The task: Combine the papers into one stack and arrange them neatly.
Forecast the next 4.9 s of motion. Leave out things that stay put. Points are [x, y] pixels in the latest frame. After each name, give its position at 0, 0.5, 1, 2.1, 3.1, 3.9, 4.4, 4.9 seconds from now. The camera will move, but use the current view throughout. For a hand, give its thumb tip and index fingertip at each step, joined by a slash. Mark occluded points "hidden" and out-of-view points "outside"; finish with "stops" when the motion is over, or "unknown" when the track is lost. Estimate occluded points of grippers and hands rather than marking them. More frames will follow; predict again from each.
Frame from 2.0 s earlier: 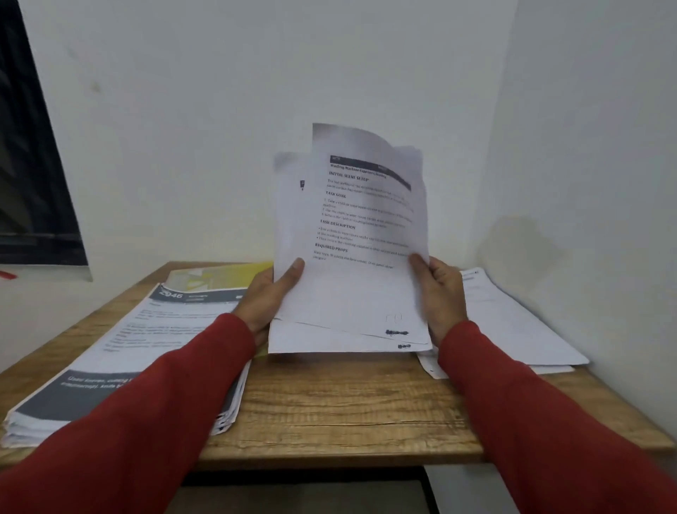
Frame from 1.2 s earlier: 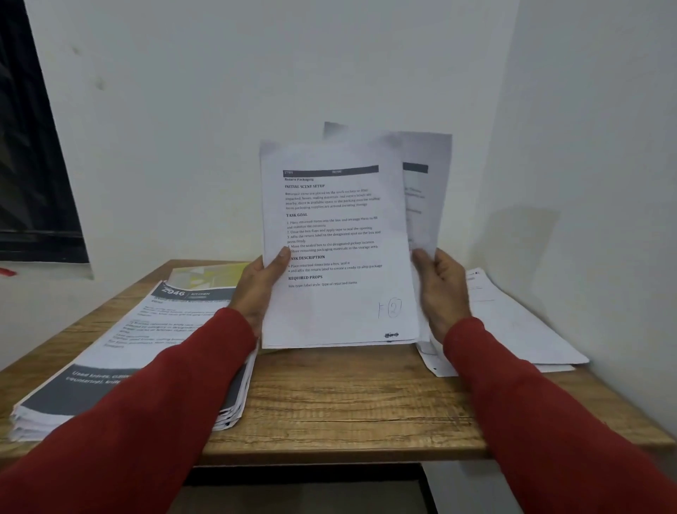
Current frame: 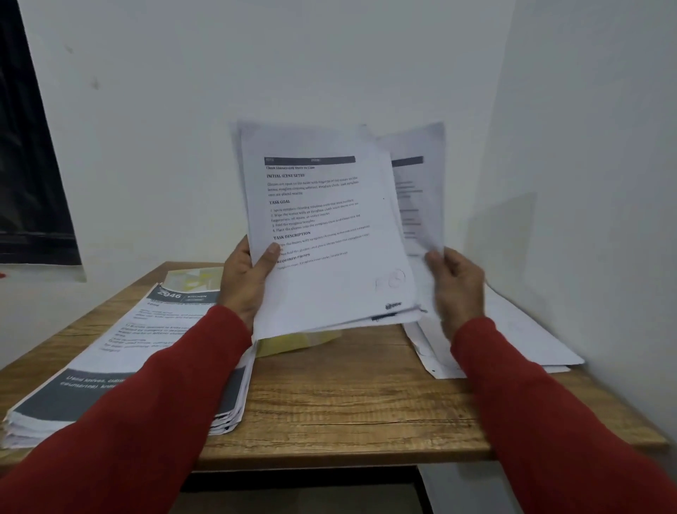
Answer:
stack of printed sheets with dark header bars: [328, 231] [332, 251] [348, 244] [327, 244] [323, 234] [336, 265] [330, 246] [322, 242]
left hand: [280, 248]/[276, 231] [288, 256]/[273, 231] [297, 255]/[302, 247] [270, 250]/[273, 240] [280, 248]/[279, 239] [289, 254]/[270, 242] [287, 255]/[285, 241] [270, 250]/[274, 242]
right hand: [427, 255]/[419, 257] [380, 272]/[379, 263] [410, 255]/[406, 267] [400, 251]/[384, 252] [465, 261]/[459, 245] [388, 275]/[398, 267] [490, 264]/[483, 252] [395, 264]/[382, 265]

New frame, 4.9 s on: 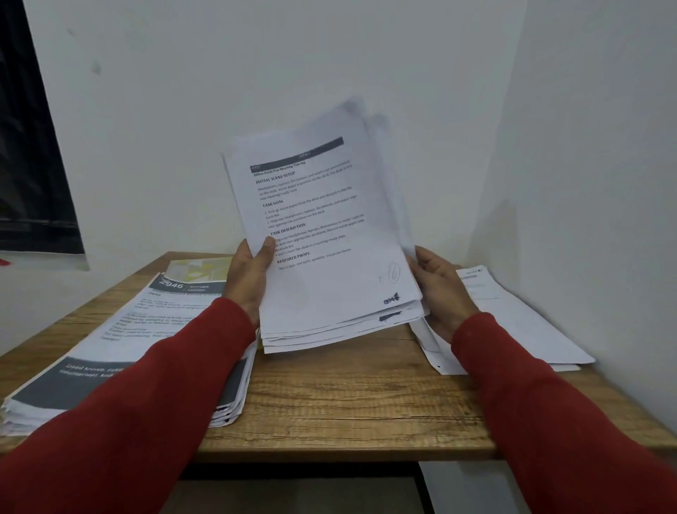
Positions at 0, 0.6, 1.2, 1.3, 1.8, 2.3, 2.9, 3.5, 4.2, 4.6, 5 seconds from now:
stack of printed sheets with dark header bars: [326, 233] [354, 242] [334, 236] [327, 234] [361, 247] [355, 247] [333, 223] [335, 238] [334, 236] [332, 250] [340, 275]
left hand: [272, 240]/[277, 232] [294, 250]/[297, 236] [271, 240]/[278, 230] [269, 242]/[274, 234] [304, 249]/[299, 232] [298, 249]/[296, 232] [278, 232]/[279, 221] [277, 242]/[276, 234] [279, 236]/[282, 225] [269, 233]/[272, 234] [302, 248]/[281, 239]
right hand: [401, 257]/[387, 258] [412, 256]/[404, 255] [414, 258]/[402, 254] [404, 250]/[388, 250] [404, 258]/[403, 248] [417, 247]/[421, 251] [491, 256]/[486, 243] [395, 251]/[393, 248] [501, 258]/[493, 265] [409, 244]/[381, 250] [405, 245]/[391, 245]

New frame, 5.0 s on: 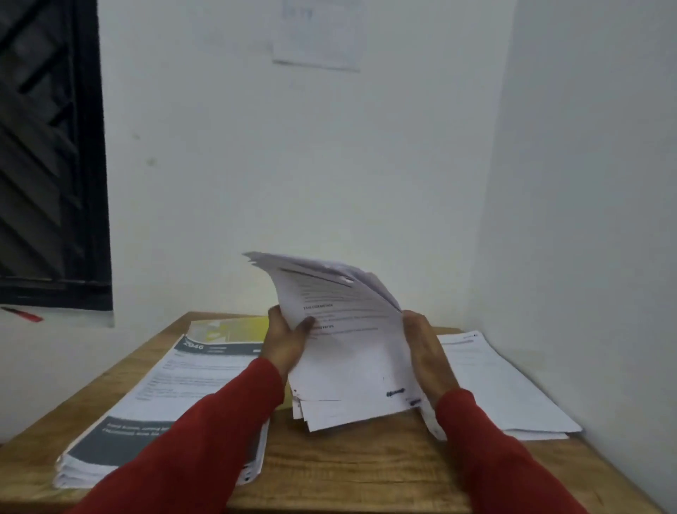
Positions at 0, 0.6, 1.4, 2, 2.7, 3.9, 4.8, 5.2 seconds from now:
stack of printed sheets with dark header bars: [347, 341] [363, 286] [366, 323] [363, 346] [367, 306] [356, 398] [341, 435] [341, 435]
stack of printed sheets with light gray header bars: [495, 386] [495, 386] [495, 386] [495, 386] [495, 386] [495, 386] [495, 386] [535, 405]
left hand: [314, 316]/[296, 307] [318, 289]/[295, 264] [332, 323]/[311, 304] [329, 315]/[317, 300] [326, 295]/[305, 280] [313, 404]/[288, 390] [445, 414]/[431, 381] [438, 391]/[404, 373]
right hand: [402, 318]/[391, 316] [396, 287]/[404, 271] [388, 223]/[441, 146] [439, 209]/[477, 168] [417, 290]/[423, 273] [403, 397]/[419, 389] [507, 388]/[516, 384] [496, 396]/[517, 394]

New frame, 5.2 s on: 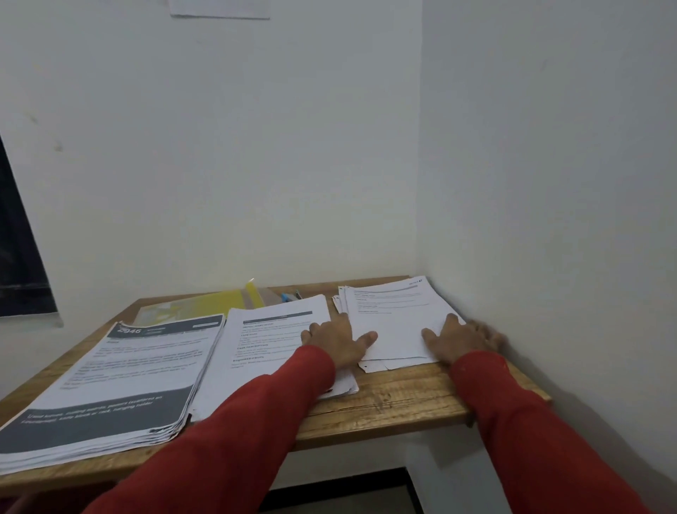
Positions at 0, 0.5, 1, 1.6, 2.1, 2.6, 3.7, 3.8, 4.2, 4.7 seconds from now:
stack of printed sheets with light gray header bars: [400, 321] [404, 310] [351, 314] [203, 295] [191, 304] [218, 260] [262, 257] [264, 254] [253, 251] [250, 258]
left hand: [373, 333]/[346, 323] [367, 317]/[353, 291] [331, 324]/[327, 289] [248, 268]/[226, 247] [255, 297]/[233, 279] [254, 276]/[244, 260] [250, 282]/[260, 282] [248, 282]/[259, 282] [239, 279]/[248, 274] [238, 279]/[246, 276]
right hand: [429, 329]/[450, 325] [432, 302]/[456, 297] [410, 306]/[413, 291] [327, 256]/[341, 230] [331, 288]/[340, 270] [333, 276]/[329, 265] [340, 276]/[336, 279] [342, 274]/[336, 280] [423, 272]/[422, 270] [334, 275]/[323, 272]

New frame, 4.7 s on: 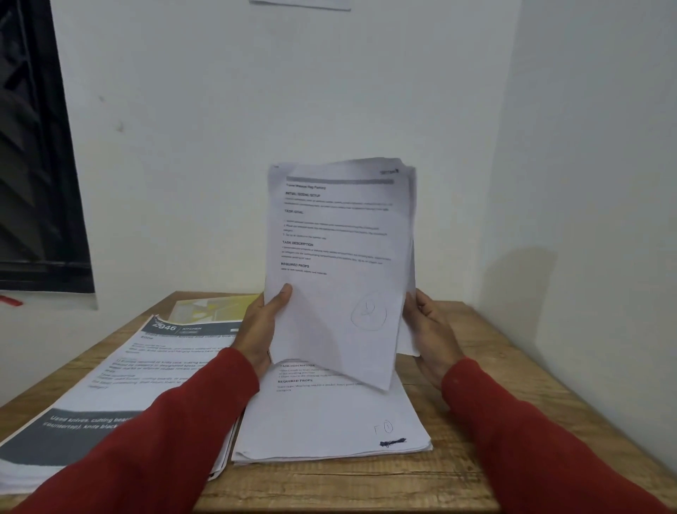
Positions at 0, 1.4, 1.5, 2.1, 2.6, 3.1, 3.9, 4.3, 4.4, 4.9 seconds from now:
stack of printed sheets with light gray header bars: [341, 270] [368, 260] [367, 263] [356, 294] [367, 283] [340, 248] [353, 283] [359, 275] [363, 275] [326, 238]
left hand: [290, 286]/[297, 284] [300, 281]/[307, 272] [301, 284]/[309, 276] [310, 301]/[318, 297] [306, 299]/[315, 297] [287, 283]/[296, 277] [301, 294]/[307, 287] [303, 295]/[311, 292] [302, 295]/[312, 290] [281, 278]/[292, 273]
right hand: [400, 295]/[385, 290] [386, 302]/[406, 274] [391, 298]/[412, 274] [401, 299]/[410, 288] [429, 286]/[425, 302] [502, 306]/[502, 302] [393, 300]/[401, 290] [408, 294]/[413, 287] [419, 290]/[419, 292] [501, 303]/[492, 310]

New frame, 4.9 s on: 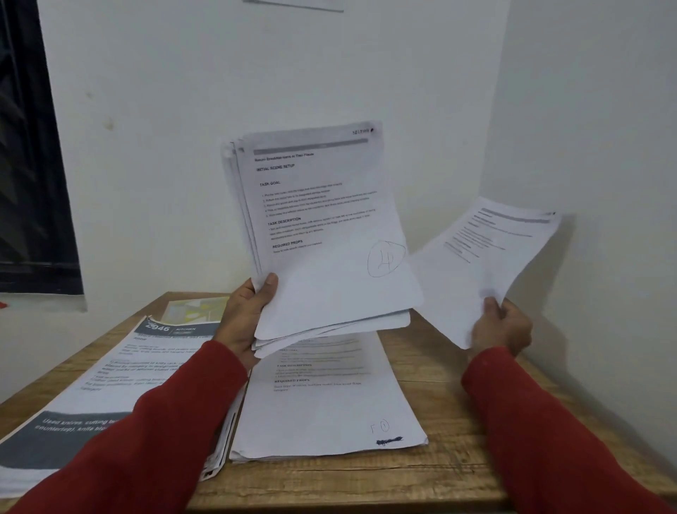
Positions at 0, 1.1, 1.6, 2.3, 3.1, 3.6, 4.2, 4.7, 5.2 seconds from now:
stack of printed sheets with light gray header bars: [322, 237] [353, 281] [358, 273] [345, 268] [356, 279] [323, 239] [318, 239] [338, 272] [346, 286]
left hand: [277, 278]/[287, 272] [298, 291]/[308, 288] [297, 288]/[306, 286] [287, 283]/[298, 280] [300, 293]/[307, 290] [276, 273]/[286, 270] [281, 274]/[291, 269] [291, 288]/[297, 291] [301, 299]/[306, 299]
right hand: [492, 300]/[483, 307] [391, 299]/[397, 285] [413, 290]/[417, 278] [395, 297]/[399, 278] [411, 287]/[404, 289] [489, 297]/[489, 286] [445, 303]/[439, 297] [415, 293]/[409, 284] [403, 281]/[391, 283]

